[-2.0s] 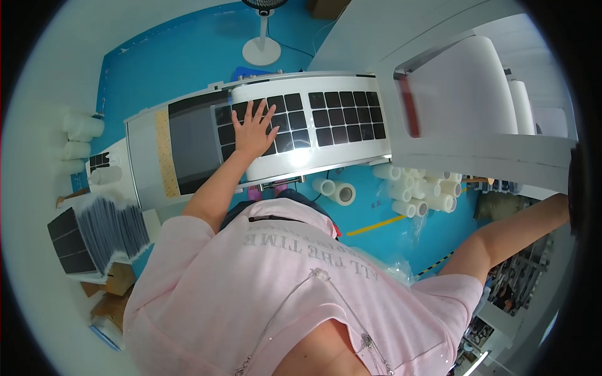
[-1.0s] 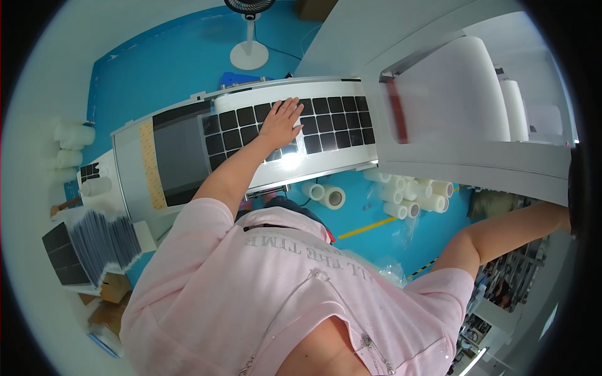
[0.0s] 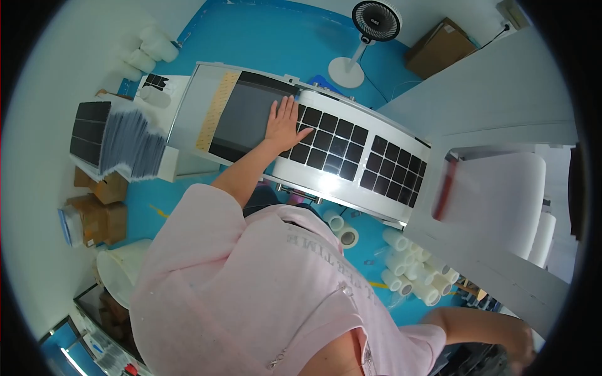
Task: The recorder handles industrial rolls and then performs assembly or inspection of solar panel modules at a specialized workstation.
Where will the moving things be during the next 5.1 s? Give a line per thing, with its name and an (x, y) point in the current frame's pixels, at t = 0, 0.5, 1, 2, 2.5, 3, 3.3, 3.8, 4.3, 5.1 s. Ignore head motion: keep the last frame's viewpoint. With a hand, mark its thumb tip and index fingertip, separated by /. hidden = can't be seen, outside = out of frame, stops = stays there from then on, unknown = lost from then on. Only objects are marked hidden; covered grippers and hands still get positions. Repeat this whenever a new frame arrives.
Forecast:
clear sheet with black square panels: (89, 132) (89, 132) (89, 132) (82, 137) (88, 133) (87, 131) (64, 145) (174, 120) (282, 123) (283, 123)
left hand: (311, 129)/(295, 100) (262, 144)/(251, 125) (94, 178)/(85, 181) (112, 163)/(107, 161) (114, 157)/(109, 154) (118, 145)/(110, 144) (96, 155)/(92, 151) (142, 144)/(134, 132) (244, 113)/(238, 120) (249, 117)/(239, 107)
right hand: (475, 206)/(490, 204) (296, 120)/(314, 101) (214, 105)/(212, 87) (110, 111)/(109, 102) (119, 95)/(134, 81) (116, 92)/(130, 77) (103, 116)/(97, 97) (218, 101)/(217, 100) (323, 126)/(331, 134) (328, 126)/(342, 123)

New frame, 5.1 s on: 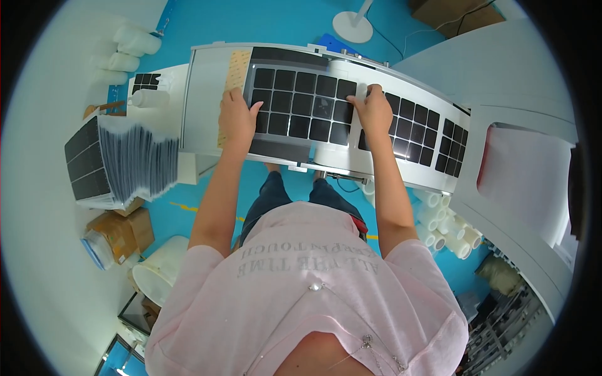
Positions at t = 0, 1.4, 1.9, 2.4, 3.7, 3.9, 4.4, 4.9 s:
clear sheet with black square panels: (303, 105) (337, 128) stops
clear sheet with black square panels: (87, 162) (87, 162) (87, 162) (87, 162) (73, 178) (69, 183) (62, 196) (62, 193)
left hand: (259, 100)/(244, 91) (113, 175)/(104, 173) (100, 158)/(96, 166) (101, 174)/(91, 167) (112, 185)/(92, 180) (114, 189)/(88, 184) (107, 180)/(90, 182) (107, 173)/(101, 177)
right hand: (353, 97)/(368, 91) (528, 173)/(547, 174) unknown

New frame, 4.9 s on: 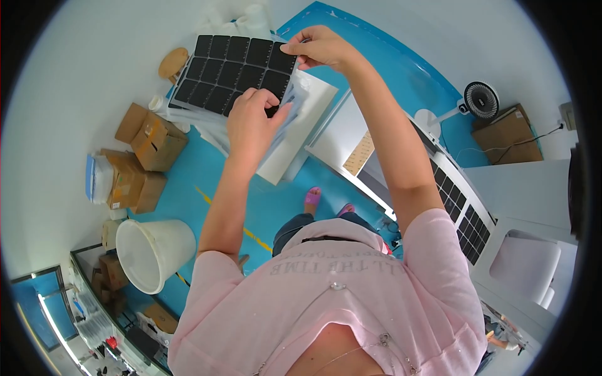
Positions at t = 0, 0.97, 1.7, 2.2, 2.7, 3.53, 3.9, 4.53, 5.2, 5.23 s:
clear sheet with black square panels: (235, 74) (395, 80) (402, 169) (400, 162) (400, 163) (410, 167) (415, 172) stops
clear sheet with black square panels: hidden (213, 91) (213, 91) (213, 91) (213, 91) (213, 91) (239, 85) (307, 99) (349, 143) (348, 140)
left hand: (282, 109)/(272, 106) (326, 138)/(314, 120) (361, 149)/(355, 151) (365, 145)/(356, 146) (372, 149)/(365, 137) (366, 191)/(362, 167) (273, 130)/(260, 117) (261, 106)/(184, 116) (335, 103)/(327, 105) (337, 99)/(327, 100)
right hand: (281, 49)/(291, 50) (349, 86)/(349, 68) (426, 182)/(423, 192) (424, 172)/(425, 179) (424, 171)/(440, 168) (380, 149)/(397, 133) (340, 118)/(344, 98) (365, 101)/(362, 84) (390, 147)/(392, 156) (389, 144)/(391, 152)

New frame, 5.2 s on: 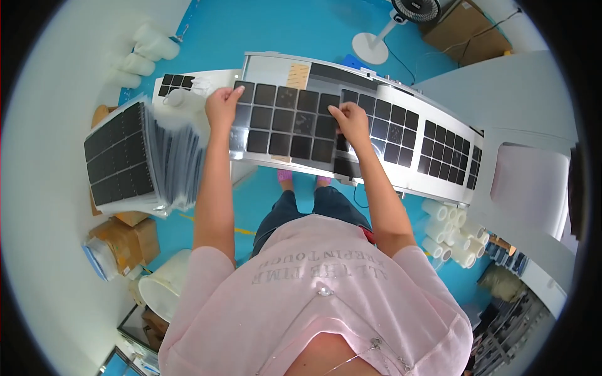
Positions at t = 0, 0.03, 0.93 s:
left hand: (242, 91)/(235, 96) (242, 85)/(234, 90) (253, 90)/(239, 83)
right hand: (330, 108)/(338, 117) (328, 104)/(336, 113) (331, 106)/(349, 96)

